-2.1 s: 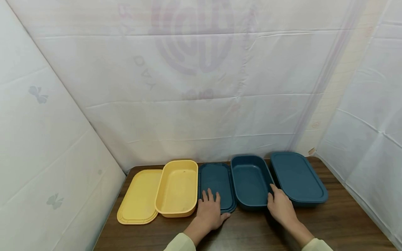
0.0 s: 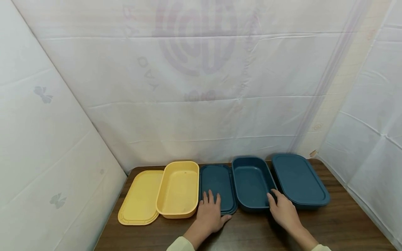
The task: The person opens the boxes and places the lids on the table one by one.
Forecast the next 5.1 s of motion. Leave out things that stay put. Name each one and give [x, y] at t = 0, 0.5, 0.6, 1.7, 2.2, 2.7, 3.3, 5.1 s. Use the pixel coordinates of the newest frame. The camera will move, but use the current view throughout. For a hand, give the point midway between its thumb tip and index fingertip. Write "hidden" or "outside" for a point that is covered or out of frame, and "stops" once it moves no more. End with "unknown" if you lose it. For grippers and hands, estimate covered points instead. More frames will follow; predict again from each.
right hand: [265, 191] [265, 191] [265, 192] [265, 193] [270, 189] [278, 187] [285, 186] [324, 196]

